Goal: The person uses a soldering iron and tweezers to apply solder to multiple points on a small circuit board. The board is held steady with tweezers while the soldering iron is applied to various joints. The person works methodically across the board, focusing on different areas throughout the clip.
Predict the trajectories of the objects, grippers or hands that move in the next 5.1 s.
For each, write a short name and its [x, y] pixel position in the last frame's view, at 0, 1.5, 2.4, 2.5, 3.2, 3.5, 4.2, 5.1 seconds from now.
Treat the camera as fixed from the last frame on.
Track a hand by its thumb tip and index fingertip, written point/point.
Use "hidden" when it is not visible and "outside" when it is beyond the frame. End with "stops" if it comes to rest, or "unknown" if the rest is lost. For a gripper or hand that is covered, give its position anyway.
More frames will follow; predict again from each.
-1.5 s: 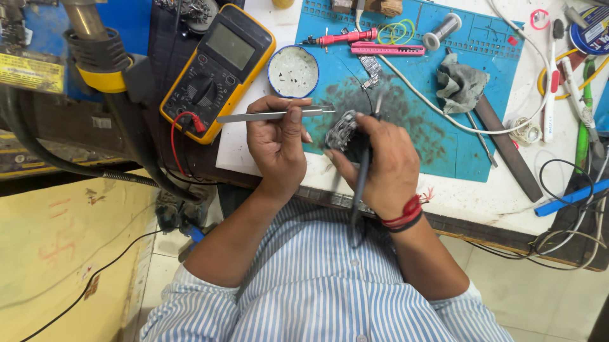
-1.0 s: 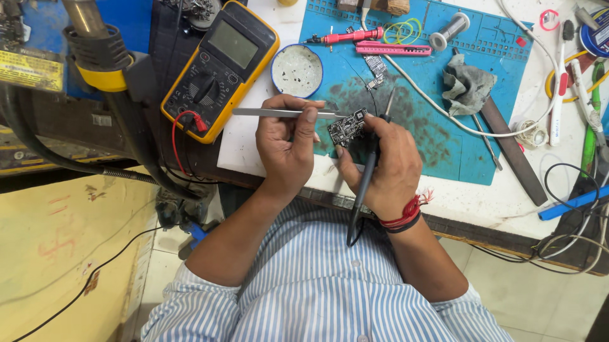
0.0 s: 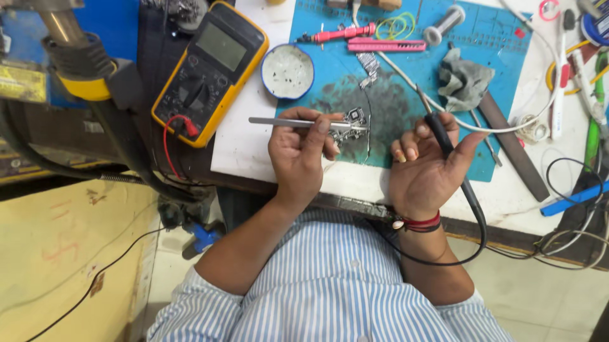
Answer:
metal tweezers: [304, 123] [309, 133] stops
black soldering iron: [449, 152] [401, 181] [399, 181] [399, 181] [416, 181] [406, 181] stops
left hand: [323, 123]/[315, 118] [337, 127]/[329, 125] stops
right hand: [487, 140]/[440, 124] [370, 152]/[381, 151] [369, 150]/[379, 149] [368, 150]/[379, 149] [379, 149]/[386, 145] [375, 149]/[382, 146] stops

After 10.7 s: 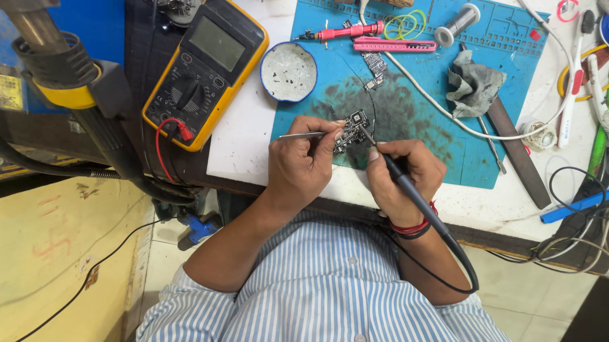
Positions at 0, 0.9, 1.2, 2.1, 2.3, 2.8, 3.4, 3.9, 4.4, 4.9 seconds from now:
metal tweezers: [310, 135] [311, 134] [317, 137] [320, 139] [319, 137] [318, 136] [307, 131] [279, 159] [314, 118] [317, 127]
black soldering iron: [405, 185] [420, 181] [420, 175] [418, 179] [417, 178] [417, 179] [423, 171] [372, 172] [433, 161] [411, 184]
small black circuit board: [351, 130] [350, 130] [352, 130] [353, 132] [352, 131] [351, 132] [349, 129] [338, 134] [351, 121] [349, 124]
left hand: [337, 131]/[331, 127] [338, 130]/[330, 127] [343, 133]/[339, 126] [344, 133]/[338, 126] [344, 133]/[338, 126] [342, 132]/[338, 125] [335, 129]/[333, 116] [303, 154]/[298, 136] [341, 121]/[339, 113] [342, 127]/[340, 122]
right hand: [376, 150]/[383, 147] [387, 145]/[396, 142] [388, 146]/[397, 144] [385, 147]/[394, 146] [385, 147]/[392, 145] [384, 146]/[391, 146] [393, 132]/[397, 121] [353, 148]/[355, 105] [416, 135]/[432, 113] [382, 156]/[390, 155]

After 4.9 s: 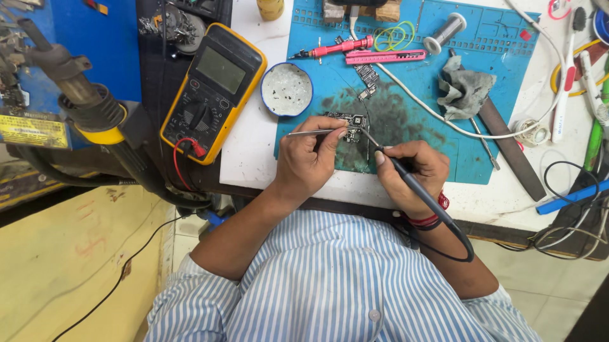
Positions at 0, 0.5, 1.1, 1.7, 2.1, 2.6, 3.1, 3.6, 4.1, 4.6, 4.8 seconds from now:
black soldering iron: [410, 181] [410, 183] [409, 183] [408, 182] [409, 182] [410, 180] [410, 181] [426, 170] [417, 175] stops
right hand: [382, 154]/[389, 153] [381, 155]/[389, 154] [382, 155]/[388, 153] [381, 153]/[389, 153] [383, 154]/[391, 154] [383, 154]/[390, 153] [383, 154]/[391, 153] [391, 144]/[403, 136] [386, 145]/[393, 147] stops

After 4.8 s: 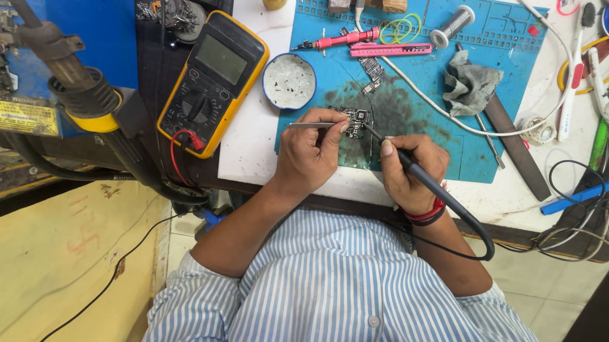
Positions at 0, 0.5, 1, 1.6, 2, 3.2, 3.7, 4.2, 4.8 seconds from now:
black soldering iron: [420, 173] [418, 172] [464, 146] [448, 164] [436, 169] stops
right hand: [386, 141]/[393, 144] [386, 140]/[393, 143] [448, 122]/[433, 120] [398, 131]/[404, 132] [392, 139]/[399, 140] stops

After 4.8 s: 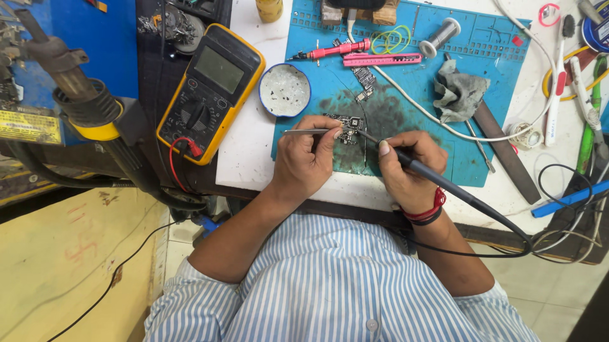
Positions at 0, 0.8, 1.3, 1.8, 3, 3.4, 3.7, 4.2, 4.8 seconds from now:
metal tweezers: [316, 131] [315, 131] [306, 130] [253, 110] [298, 123] [319, 129] stops
left hand: [337, 128]/[334, 126] [337, 127]/[334, 126] [329, 129]/[329, 123] [272, 104]/[268, 96] [325, 124]/[321, 120] [341, 129]/[338, 124] stops
right hand: [384, 143]/[391, 144] [384, 142]/[392, 143] [389, 140]/[395, 142] [387, 139]/[393, 140] [392, 136]/[400, 133] [384, 144]/[394, 145] stops

